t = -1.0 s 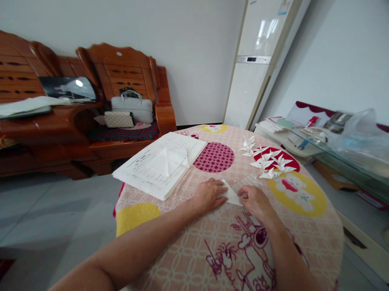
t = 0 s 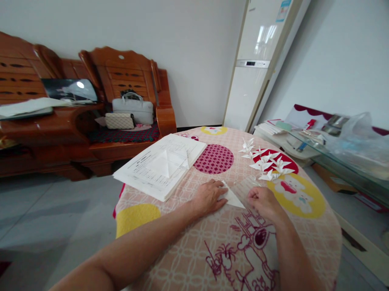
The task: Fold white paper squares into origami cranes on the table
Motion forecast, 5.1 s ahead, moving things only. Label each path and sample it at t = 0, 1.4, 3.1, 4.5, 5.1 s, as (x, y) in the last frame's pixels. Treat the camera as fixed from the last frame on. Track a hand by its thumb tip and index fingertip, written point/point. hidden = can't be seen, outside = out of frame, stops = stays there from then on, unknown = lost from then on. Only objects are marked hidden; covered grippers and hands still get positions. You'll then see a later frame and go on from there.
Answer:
white paper square: (231, 197) (217, 193) (225, 193) (225, 196) (226, 191)
left hand: (227, 201)/(227, 193) (200, 185)/(213, 185) (213, 194)/(221, 179) (215, 196)/(224, 195) (215, 193)/(210, 198)
right hand: (250, 201)/(247, 201) (231, 199)/(225, 194) (257, 210)/(252, 202) (240, 199)/(227, 194) (237, 198)/(246, 205)

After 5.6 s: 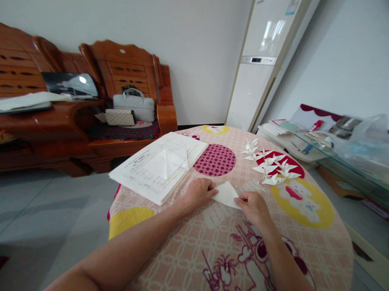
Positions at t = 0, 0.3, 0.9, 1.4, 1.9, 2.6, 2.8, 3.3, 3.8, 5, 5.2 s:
white paper square: (226, 196) (226, 195) (225, 194) (225, 193) (225, 193) (226, 193) (229, 195) (232, 197) stops
left hand: (215, 190)/(210, 194) (215, 191)/(211, 194) (215, 189)/(210, 191) (215, 188)/(210, 190) (215, 188)/(210, 190) (215, 189)/(222, 185) (219, 193)/(229, 190) (225, 198)/(231, 192) stops
right hand: (237, 198)/(241, 208) (238, 198)/(239, 205) (237, 195)/(239, 201) (237, 195)/(239, 200) (237, 195)/(239, 201) (237, 195)/(239, 201) (236, 195)/(239, 200) (244, 201)/(243, 202) (249, 206)/(245, 204) (257, 212)/(257, 211) (243, 199)/(242, 200)

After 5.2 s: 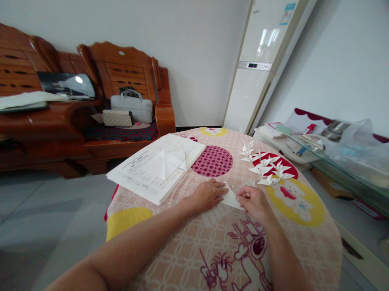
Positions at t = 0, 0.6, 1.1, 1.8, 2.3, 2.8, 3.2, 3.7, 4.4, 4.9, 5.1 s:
white paper square: (230, 197) (221, 193) (219, 193) (224, 181) (221, 194) (227, 198) (227, 197) (224, 192) stops
left hand: (222, 199)/(228, 193) (209, 197)/(219, 187) (203, 188)/(215, 180) (217, 184)/(215, 186) (215, 183)/(213, 176) (223, 215)/(231, 194) (219, 212)/(231, 203) unknown
right hand: (239, 199)/(239, 199) (229, 203)/(229, 202) (233, 197)/(233, 198) (244, 184)/(240, 186) (232, 194)/(229, 190) (233, 197)/(236, 182) (237, 191)/(237, 188) (235, 203)/(228, 202) (236, 196)/(238, 205) stops

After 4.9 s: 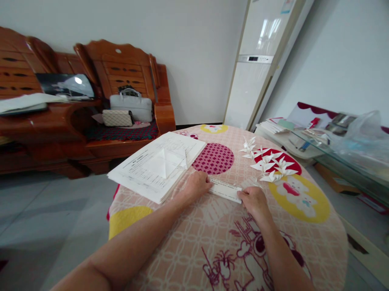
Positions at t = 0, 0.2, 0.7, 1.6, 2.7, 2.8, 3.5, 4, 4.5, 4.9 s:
left hand: (209, 183)/(207, 186) (209, 183)/(206, 186) (209, 183)/(206, 186) (209, 183)/(210, 182) (215, 199)/(224, 202) (215, 199)/(224, 203) (216, 199)/(223, 202) (212, 199)/(218, 204) (204, 188)/(208, 183) (212, 189)/(218, 174)
right hand: (239, 193)/(241, 202) (239, 192)/(241, 202) (239, 192)/(240, 202) (239, 192)/(241, 202) (237, 190)/(236, 191) (231, 192)/(228, 194) (244, 206)/(243, 206) (233, 198)/(232, 199) (234, 191)/(234, 194) (235, 187)/(235, 179)

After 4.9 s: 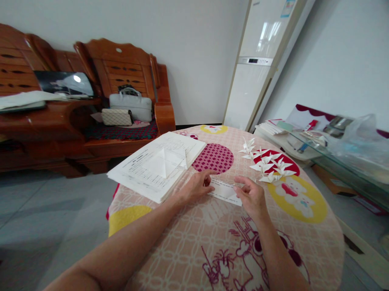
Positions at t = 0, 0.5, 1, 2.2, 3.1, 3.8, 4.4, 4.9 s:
white paper square: (224, 190) (227, 182) (224, 193) stops
left hand: (212, 189)/(217, 174) (216, 188)/(224, 188) (213, 197)/(220, 196) (211, 186)/(208, 190) (208, 186)/(207, 189) (208, 186)/(208, 190) (209, 185)/(208, 190) (208, 185)/(210, 181)
right hand: (235, 187)/(234, 179) (242, 190)/(239, 188) (240, 196)/(232, 196) (236, 196)/(239, 203) stops

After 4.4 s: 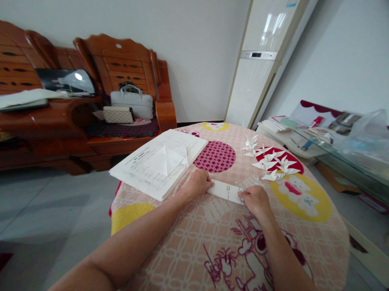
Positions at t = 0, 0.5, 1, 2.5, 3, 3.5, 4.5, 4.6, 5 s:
left hand: (211, 183)/(209, 188) (210, 183)/(212, 179) (214, 191)/(228, 193) (215, 198)/(226, 201) (213, 200)/(219, 205) (207, 188)/(211, 186) (215, 171)/(215, 166) (218, 176)/(216, 163) (215, 177)/(212, 168)
right hand: (240, 193)/(243, 202) (240, 193)/(242, 200) (242, 195)/(242, 196) (245, 206)/(244, 206) (232, 198)/(231, 197) (243, 187)/(241, 189) (243, 183)/(242, 186) (241, 182)/(240, 186) (235, 189)/(234, 179)

